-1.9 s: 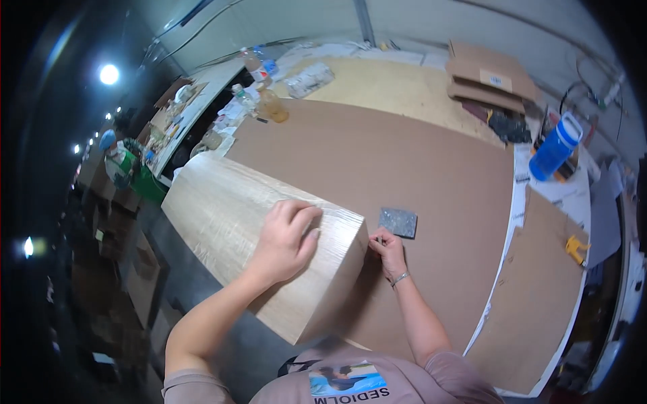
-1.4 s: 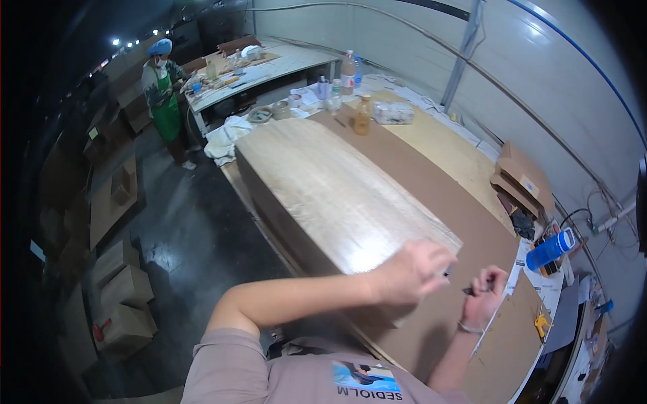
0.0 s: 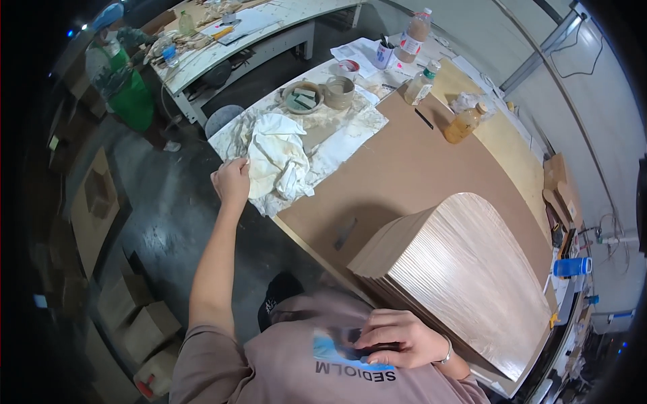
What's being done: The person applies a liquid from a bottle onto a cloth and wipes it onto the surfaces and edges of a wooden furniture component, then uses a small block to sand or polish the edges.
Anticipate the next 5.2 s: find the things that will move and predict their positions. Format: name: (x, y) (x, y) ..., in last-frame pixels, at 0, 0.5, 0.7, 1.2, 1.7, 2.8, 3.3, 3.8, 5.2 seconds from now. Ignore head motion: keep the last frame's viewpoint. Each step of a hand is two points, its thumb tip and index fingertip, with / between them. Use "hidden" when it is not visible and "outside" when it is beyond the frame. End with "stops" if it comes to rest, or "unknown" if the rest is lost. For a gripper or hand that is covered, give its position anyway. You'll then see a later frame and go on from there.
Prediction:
white wiping cloth: (277, 157) (368, 221) (376, 216) (369, 183) (375, 175) (375, 175) (375, 175) (371, 177) (314, 206)
stained crumpled rag: hidden (255, 124) (269, 131) (249, 117) (274, 136) (262, 118) (229, 88) hidden hidden
left hand: (251, 164)/(244, 156) (290, 197)/(299, 174) (258, 162)/(265, 132) (239, 116)/(245, 103) (268, 145)/(282, 129) (263, 154)/(282, 132) (224, 103)/(233, 92) (233, 112)/(229, 99) (333, 151)/(335, 152)
right hand: (369, 359)/(363, 345) (369, 219)/(388, 200) (361, 204)/(372, 199) (357, 180)/(374, 154) (288, 138)/(283, 136) (282, 149)/(297, 130) (303, 171)/(306, 165) (314, 200)/(320, 198) (318, 206)/(320, 232)

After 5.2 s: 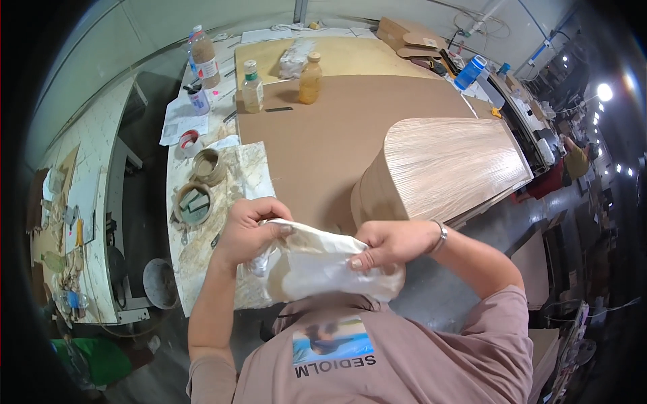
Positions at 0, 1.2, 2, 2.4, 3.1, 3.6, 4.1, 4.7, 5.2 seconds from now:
white wiping cloth: (326, 265) (335, 272) (338, 269) (316, 281) (329, 311) (335, 319) (353, 317) (386, 278) (377, 275)
bottle of yellow liquid: (310, 80) (312, 80) (299, 76) (297, 239) (334, 277) (335, 282) (310, 195) (319, 188) (322, 185)
left hand: (293, 223)/(293, 222) (353, 293)/(338, 284) (332, 263)/(334, 254) (277, 295)/(283, 273) (297, 337)/(300, 312) (304, 343)/(310, 318) (336, 335)/(335, 312) (390, 295)/(385, 276) (396, 284)/(388, 265)
right hand: (350, 267)/(361, 273) (314, 83)/(316, 62) (298, 78)/(291, 55) (318, 228)/(273, 216) (328, 269)/(309, 275) (333, 273)/(306, 272) (310, 199)/(274, 169) (323, 169)/(313, 152) (355, 135)/(362, 129)

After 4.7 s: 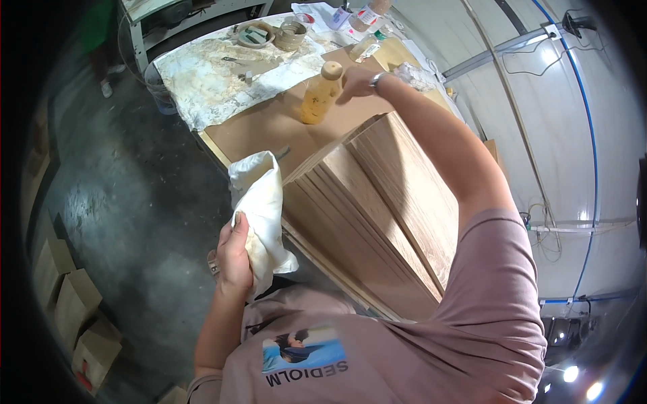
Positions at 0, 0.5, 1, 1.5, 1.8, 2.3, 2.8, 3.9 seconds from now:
white wiping cloth: (259, 217) (257, 200) (269, 171) (257, 183) (254, 187) (236, 169) (283, 173) (266, 168)
left hand: (240, 212)/(261, 203) (259, 197)/(276, 183) (324, 200)/(320, 162) (308, 203)/(298, 164) (287, 210)/(283, 179) (279, 136)/(280, 138) (318, 208)/(316, 167) (334, 185)/(328, 154)
right hand: (339, 97)/(348, 89) (387, 98)/(395, 115) (390, 101)/(396, 118) stops

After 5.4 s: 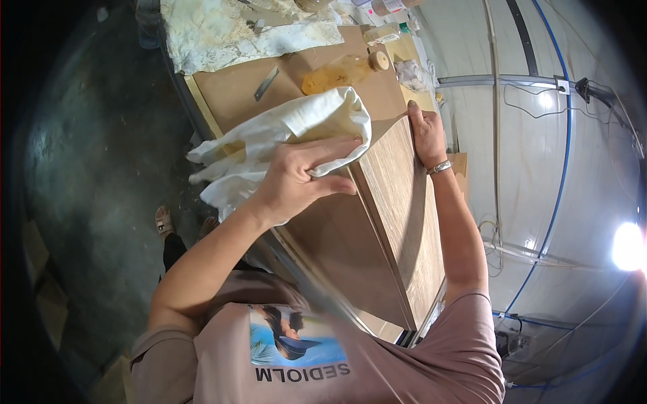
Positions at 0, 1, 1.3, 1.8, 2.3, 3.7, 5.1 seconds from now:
white wiping cloth: (281, 141) (249, 167) (237, 154) (244, 152) (218, 168) (217, 168) (198, 194)
left hand: (351, 187)/(360, 146) (294, 186)/(298, 154) (300, 192)/(307, 143) (305, 188)/(322, 145) (268, 176)/(277, 150) (270, 183)/(270, 152) (202, 185)/(206, 178)

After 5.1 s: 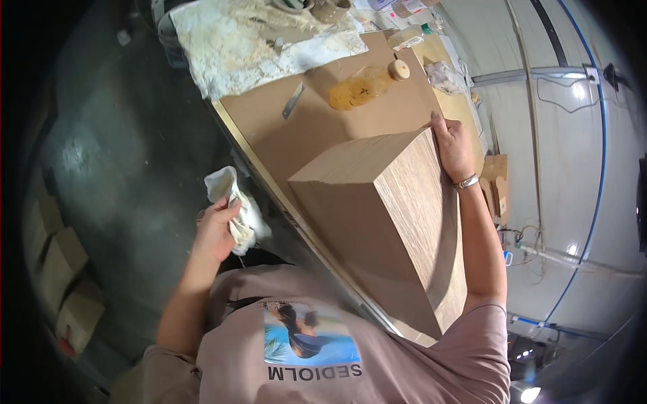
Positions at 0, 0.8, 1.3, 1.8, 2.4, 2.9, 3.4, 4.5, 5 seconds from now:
white wiping cloth: (235, 208) (205, 128) (189, 89) (183, 95) (183, 105) (181, 108) (226, 138) (251, 172) (244, 178)
bottle of yellow liquid: (365, 87) (373, 87) (261, 71) (261, 89) (255, 98) (361, 75) (353, 74) stops
left hand: (238, 199)/(242, 192) (198, 124)/(216, 124) (185, 77)/(208, 79) (179, 87)/(200, 85) (180, 94)/(201, 95) (168, 100)/(194, 100) (224, 147)/(246, 150) (309, 192)/(316, 181) (283, 182)/(294, 191)
right hand: (437, 113)/(434, 129) (355, 76)/(385, 99) (265, 96)/(288, 59) (272, 100)/(267, 74) (268, 104)/(270, 81) (339, 68)/(380, 74) (293, 188)/(338, 133) (397, 244)/(437, 184) (395, 243)/(435, 182)

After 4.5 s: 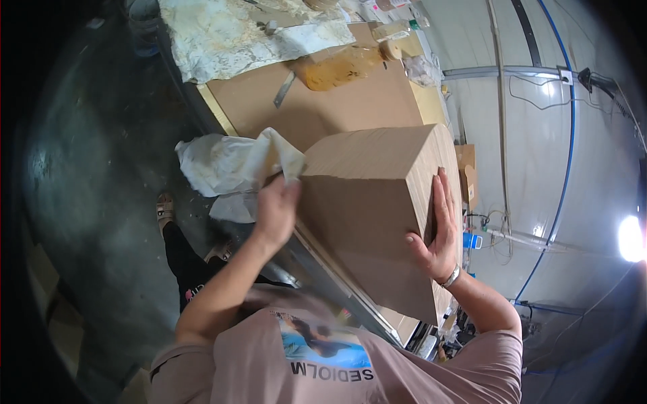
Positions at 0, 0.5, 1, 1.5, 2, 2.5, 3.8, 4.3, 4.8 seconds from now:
white wiping cloth: (239, 170) (233, 177) (234, 176) (270, 195) (288, 186) (262, 183) (235, 186) (254, 209) (312, 204)
left hand: (305, 188)/(309, 177) (278, 179)/(290, 188) (308, 217)/(312, 205) (328, 226)/(323, 224) (334, 214)/(336, 207) (324, 214)/(326, 197) (278, 188)/(283, 165) (289, 206)/(293, 197) (353, 215)/(365, 193)

